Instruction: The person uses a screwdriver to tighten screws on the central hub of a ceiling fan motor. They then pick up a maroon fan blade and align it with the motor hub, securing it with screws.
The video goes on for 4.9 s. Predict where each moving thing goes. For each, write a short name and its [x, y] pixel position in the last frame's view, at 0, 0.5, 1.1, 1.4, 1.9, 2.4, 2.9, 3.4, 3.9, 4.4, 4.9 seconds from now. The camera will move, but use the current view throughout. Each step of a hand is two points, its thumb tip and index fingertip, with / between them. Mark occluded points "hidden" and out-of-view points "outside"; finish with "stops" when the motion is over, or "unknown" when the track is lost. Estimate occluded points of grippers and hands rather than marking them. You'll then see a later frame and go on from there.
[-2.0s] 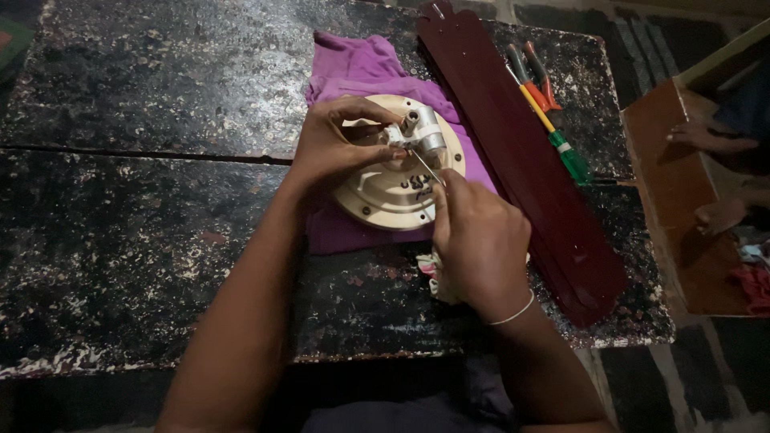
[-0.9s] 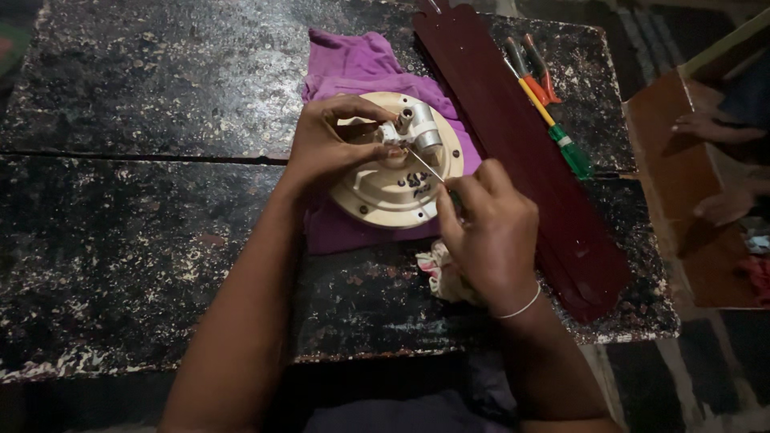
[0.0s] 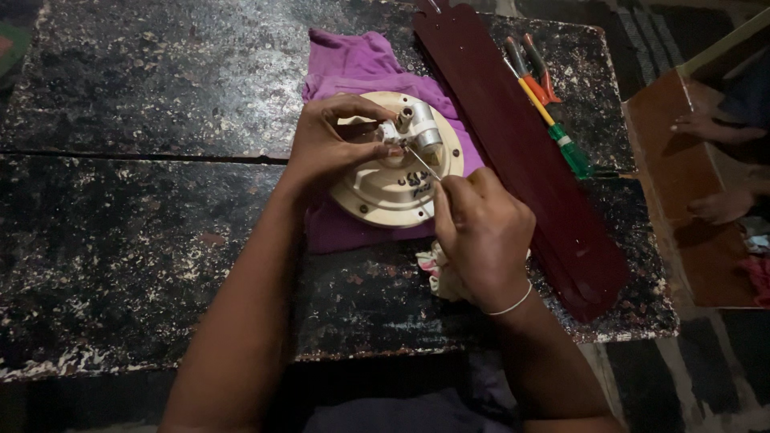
right hand: [434, 185]/[444, 184] [435, 190]/[436, 176] [439, 190]/[443, 180] [426, 203]/[433, 188] [434, 206]/[432, 184] [437, 191]/[436, 164] [435, 193]/[446, 184] [436, 184]/[434, 174] [437, 193]/[436, 166] [437, 201]/[437, 184] [437, 180]/[434, 168]

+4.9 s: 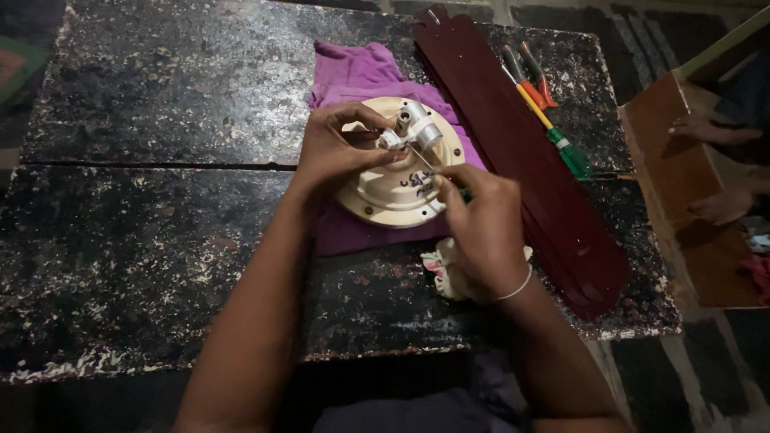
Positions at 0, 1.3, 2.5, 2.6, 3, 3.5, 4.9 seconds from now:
right hand: [438, 180]/[435, 169] [454, 179]/[457, 171] [443, 178]/[440, 176] [442, 180]/[436, 176] [439, 188]/[448, 180] [439, 180]/[442, 175] [449, 179]/[455, 176]

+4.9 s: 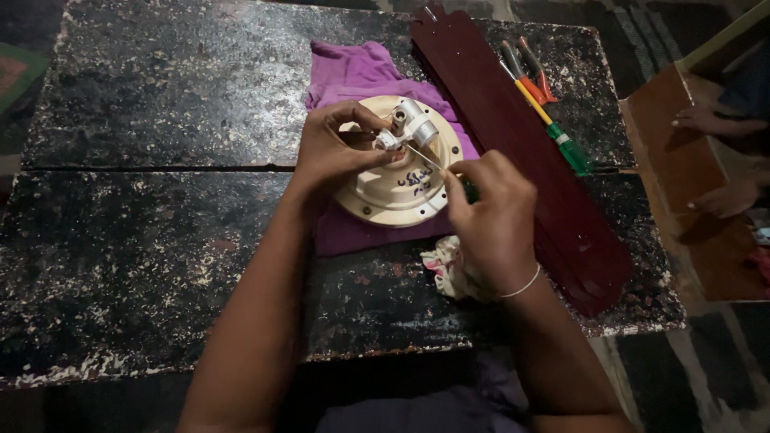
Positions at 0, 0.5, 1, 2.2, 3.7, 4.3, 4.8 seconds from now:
green-handled screwdriver: [450, 173] [454, 168] [453, 174] [442, 175] [435, 183] [447, 170] [444, 175]
right hand: [448, 174]/[453, 170] [455, 172]/[461, 161] [448, 162]/[458, 162] [434, 175]/[436, 176] [428, 209]/[423, 168] [441, 182]/[442, 167] [430, 171]/[433, 160]

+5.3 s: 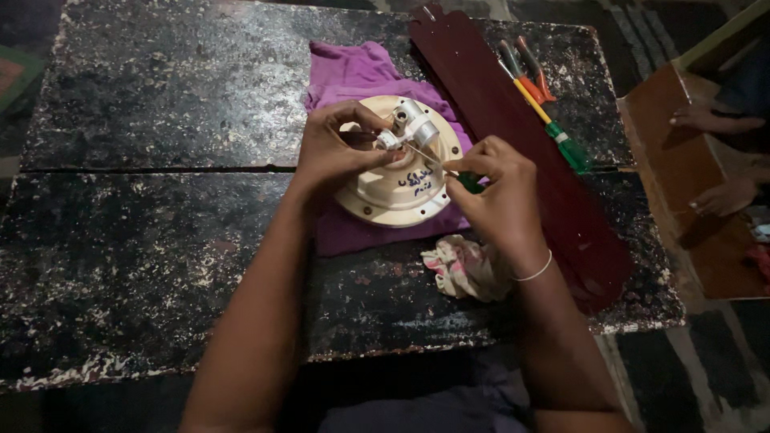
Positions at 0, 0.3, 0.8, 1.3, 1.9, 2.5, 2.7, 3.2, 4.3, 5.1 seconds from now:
right hand: [449, 180]/[448, 162] [451, 177]/[451, 166] [434, 173]/[424, 178] [452, 179]/[454, 170] [440, 176]/[439, 171] [450, 170]/[453, 164] [451, 176]/[450, 169] [433, 168]/[432, 166] [440, 171]/[446, 163] [434, 169]/[433, 158]

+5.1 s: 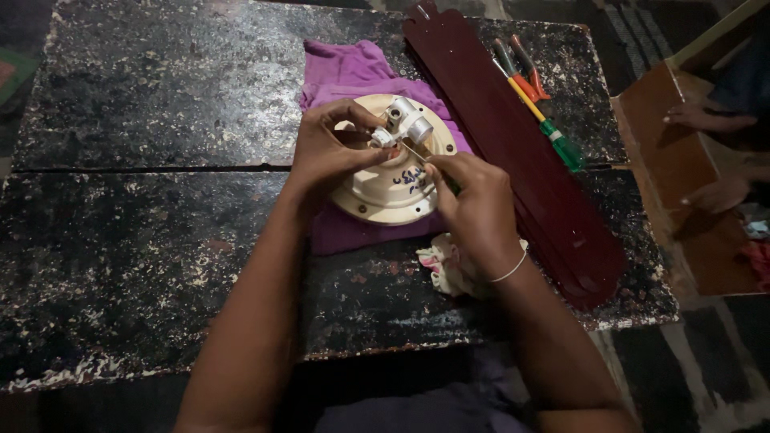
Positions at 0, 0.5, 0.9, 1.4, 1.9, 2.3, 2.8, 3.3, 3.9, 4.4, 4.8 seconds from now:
green-handled screwdriver: [437, 171] [433, 169] [449, 166] [470, 136] [471, 136] [465, 139] [458, 149] [443, 168] stops
left hand: [393, 151]/[377, 128] [390, 150]/[377, 125] [386, 156]/[378, 128] [372, 132]/[335, 70] [329, 100]/[331, 93] [360, 111]/[362, 99] [378, 131]/[378, 121] [388, 150]/[371, 132] stops
right hand: [428, 168]/[427, 157] [424, 166]/[425, 160] [442, 162]/[444, 156] [464, 133]/[465, 130] [468, 138]/[471, 125] [460, 143]/[461, 130] [447, 143]/[447, 133] [431, 167]/[439, 160] [432, 171]/[439, 166] stops

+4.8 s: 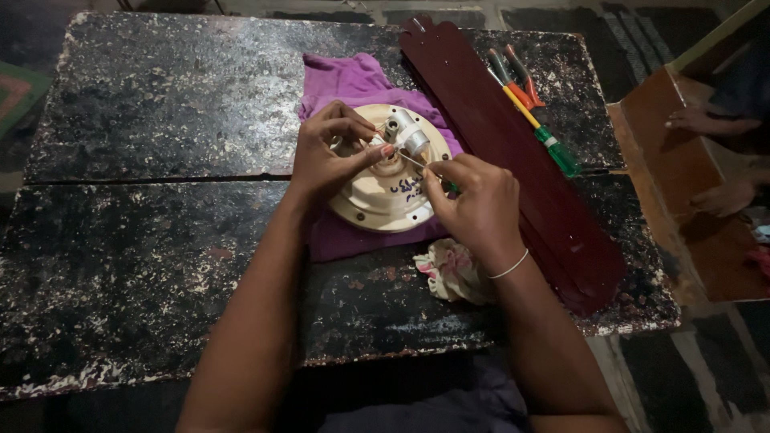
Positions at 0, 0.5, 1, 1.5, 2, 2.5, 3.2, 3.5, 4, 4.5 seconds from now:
green-handled screwdriver: [434, 174] [435, 174] [430, 176] [454, 157] [463, 140] [462, 146] [460, 144] [467, 143] [486, 128] [476, 57]
left hand: [389, 154]/[370, 141] [390, 152]/[371, 140] [387, 156]/[367, 143] [388, 158]/[375, 137] [361, 115]/[347, 86] [374, 132]/[371, 118] [375, 157]/[372, 96] [372, 150]/[375, 109] [335, 117]/[344, 109] [355, 128]/[355, 116]
right hand: [428, 174]/[431, 171] [424, 179]/[428, 167] [423, 178]/[419, 166] [452, 158]/[454, 154] [459, 146]/[461, 128] [457, 152]/[458, 140] [458, 154]/[461, 139] [472, 158]/[464, 137] [483, 131]/[504, 120] [485, 64]/[547, 40]

